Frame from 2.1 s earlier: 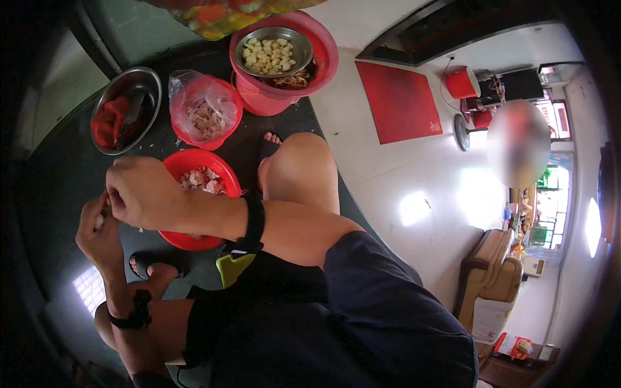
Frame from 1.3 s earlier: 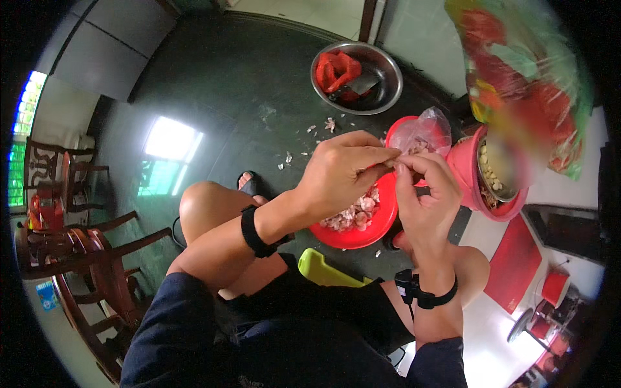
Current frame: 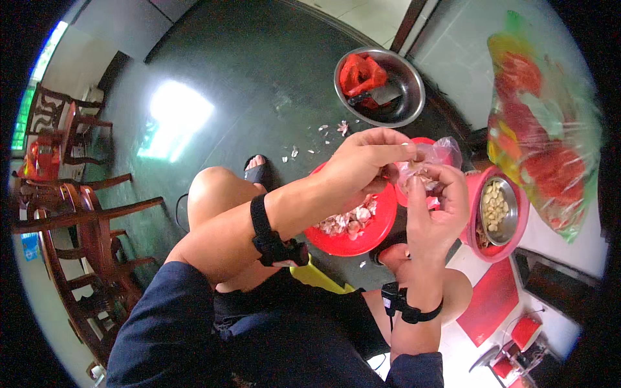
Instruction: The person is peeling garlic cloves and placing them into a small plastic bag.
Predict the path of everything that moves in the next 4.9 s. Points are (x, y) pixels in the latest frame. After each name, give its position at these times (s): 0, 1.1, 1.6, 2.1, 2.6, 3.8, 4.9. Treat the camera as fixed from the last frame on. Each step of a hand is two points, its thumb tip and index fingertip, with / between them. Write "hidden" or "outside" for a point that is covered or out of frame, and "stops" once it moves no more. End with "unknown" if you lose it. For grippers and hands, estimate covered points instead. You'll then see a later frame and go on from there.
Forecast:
pale garlic clove: (415, 167) (438, 176) (435, 181) (422, 180) (423, 180) hidden hidden
left hand: (412, 146)/(412, 150) (441, 180)/(434, 174) (431, 167)/(437, 173) (421, 173)/(432, 175) (419, 178)/(424, 178) (411, 168)/(392, 177) (428, 186)/(436, 194)
right hand: (417, 178)/(428, 169) (441, 187)/(444, 181) (438, 187)/(440, 184) (440, 193)/(443, 191) (427, 185)/(432, 186) (377, 212)/(388, 209) (451, 202)/(455, 187)

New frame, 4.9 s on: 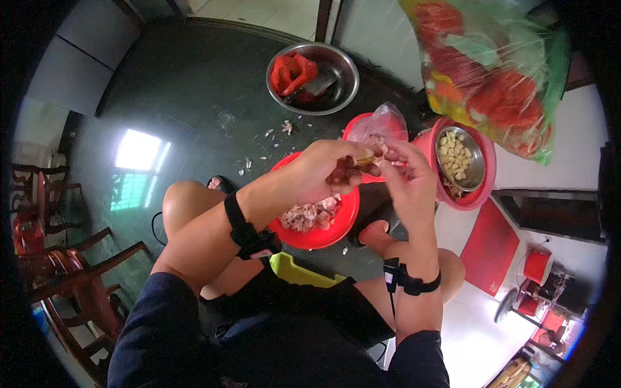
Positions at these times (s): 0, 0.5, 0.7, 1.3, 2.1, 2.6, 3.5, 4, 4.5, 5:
small garlic clove: hidden hidden hidden (339, 156) (354, 142) (357, 148) (354, 145) (355, 155) (355, 136) (351, 141)
large garlic clove: (365, 160) (351, 151) (329, 134) (327, 132) hidden hidden hidden hidden hidden hidden
left hand: (364, 150)/(377, 155) (349, 129)/(363, 150) (327, 116)/(345, 130) (322, 112)/(345, 127) (344, 148)/(351, 136) (346, 154)/(351, 144) (350, 148)/(352, 143) (351, 157)/(348, 156) (346, 135)/(352, 135) (339, 133)/(348, 138)
right hand: (395, 159)/(395, 144) (351, 158)/(354, 137) (347, 158)/(353, 137) (341, 162)/(341, 150) (360, 150)/(361, 142) (361, 153)/(363, 151) (362, 150)/(364, 145) (362, 155)/(365, 153) (349, 156)/(359, 143) (353, 152)/(358, 144)

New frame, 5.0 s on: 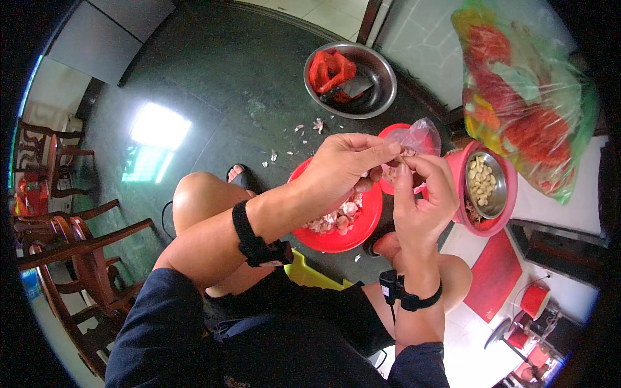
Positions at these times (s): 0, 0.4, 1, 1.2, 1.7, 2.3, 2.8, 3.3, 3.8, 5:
small garlic clove: (400, 157) (405, 154) (403, 163) (403, 165) (401, 166) (404, 165) (397, 167) (391, 169) hidden hidden
left hand: (390, 147)/(397, 154) (398, 155)/(400, 156) (394, 162)/(396, 159) (394, 163)/(398, 163) (394, 163)/(398, 166) (398, 152)/(409, 159) (372, 133)/(376, 142) (384, 153)/(383, 168) (382, 177)/(399, 164) (393, 157)/(396, 156)
right hand: (400, 169)/(407, 162) (411, 166)/(414, 158) (406, 171)/(410, 165) (404, 172)/(407, 169) (401, 172)/(402, 170) (408, 169)/(413, 167) (372, 186)/(380, 179) (390, 171)/(392, 164) (497, 185)/(484, 173) (398, 163)/(399, 166)

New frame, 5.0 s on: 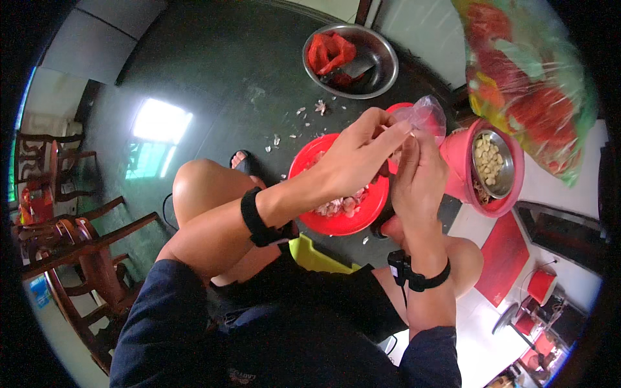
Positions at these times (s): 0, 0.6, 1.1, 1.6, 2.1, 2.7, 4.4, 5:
large garlic clove: hidden (383, 151) (361, 125) (384, 137) (395, 130) (399, 124) (400, 140) (400, 139)
left hand: (399, 132)/(403, 132) (383, 124)/(377, 150) (354, 99)/(368, 126) (379, 115)/(388, 138) (394, 121)/(406, 125) (408, 131)/(416, 112) (385, 145)/(407, 125) (389, 147)/(404, 128)
right hand: (405, 138)/(406, 142) (396, 142)/(387, 156) (358, 173)/(357, 168) (386, 148)/(395, 131) (395, 139)/(400, 122) (402, 144)/(410, 124) (406, 146)/(404, 142) (404, 144)/(403, 142)

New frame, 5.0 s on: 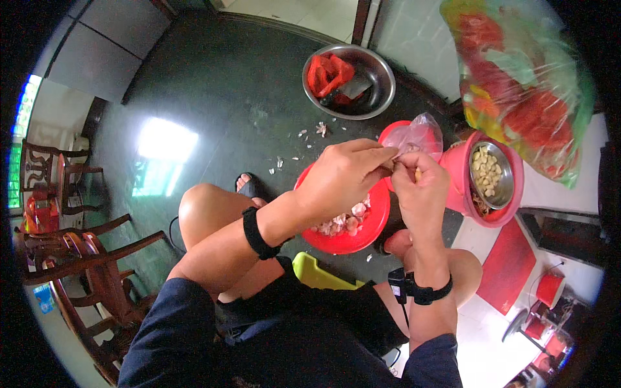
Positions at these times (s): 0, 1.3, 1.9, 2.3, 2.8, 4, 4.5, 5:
large garlic clove: (392, 162) (384, 152) (384, 156) (383, 164) (381, 165) (390, 160) (383, 149) (380, 149)
left hand: (382, 170)/(395, 151) (375, 166)/(391, 139) (376, 153)/(389, 142) (370, 163)/(388, 154) (372, 168)/(385, 155) (389, 154)/(396, 150) (384, 154)/(390, 135) (379, 148)/(384, 143)
right hand: (397, 166)/(396, 163) (395, 162)/(400, 156) (396, 162)/(392, 158) (393, 168)/(389, 169) (391, 171)/(386, 171) (400, 168)/(400, 150) (394, 163)/(395, 150) (390, 167)/(392, 163)

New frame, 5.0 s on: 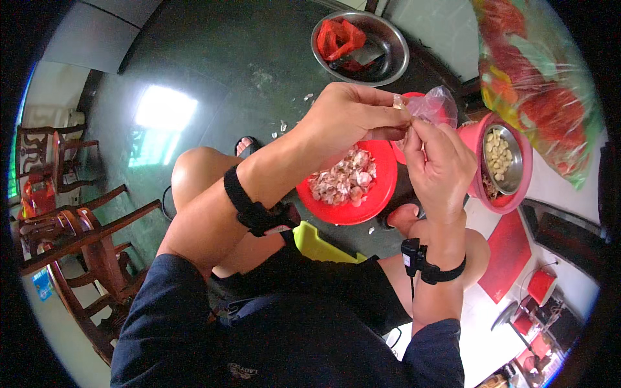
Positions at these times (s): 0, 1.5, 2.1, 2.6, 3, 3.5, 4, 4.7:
large garlic clove: (404, 113) (409, 114) (402, 120) (406, 132) (404, 121) (404, 123) (407, 121) (418, 118)
left hand: (404, 111)/(406, 107) (401, 111)/(412, 99) (402, 125)/(403, 113) (396, 116)/(414, 120) (392, 104)/(410, 111) (405, 119)/(404, 117) (402, 111)/(411, 112) (416, 119)/(426, 103)
right hand: (412, 133)/(417, 129) (414, 132)/(422, 122) (413, 137)/(417, 134) (427, 129)/(426, 130) (415, 139)/(417, 139) (414, 133)/(416, 134) (416, 127)/(415, 129) (441, 127)/(434, 130)

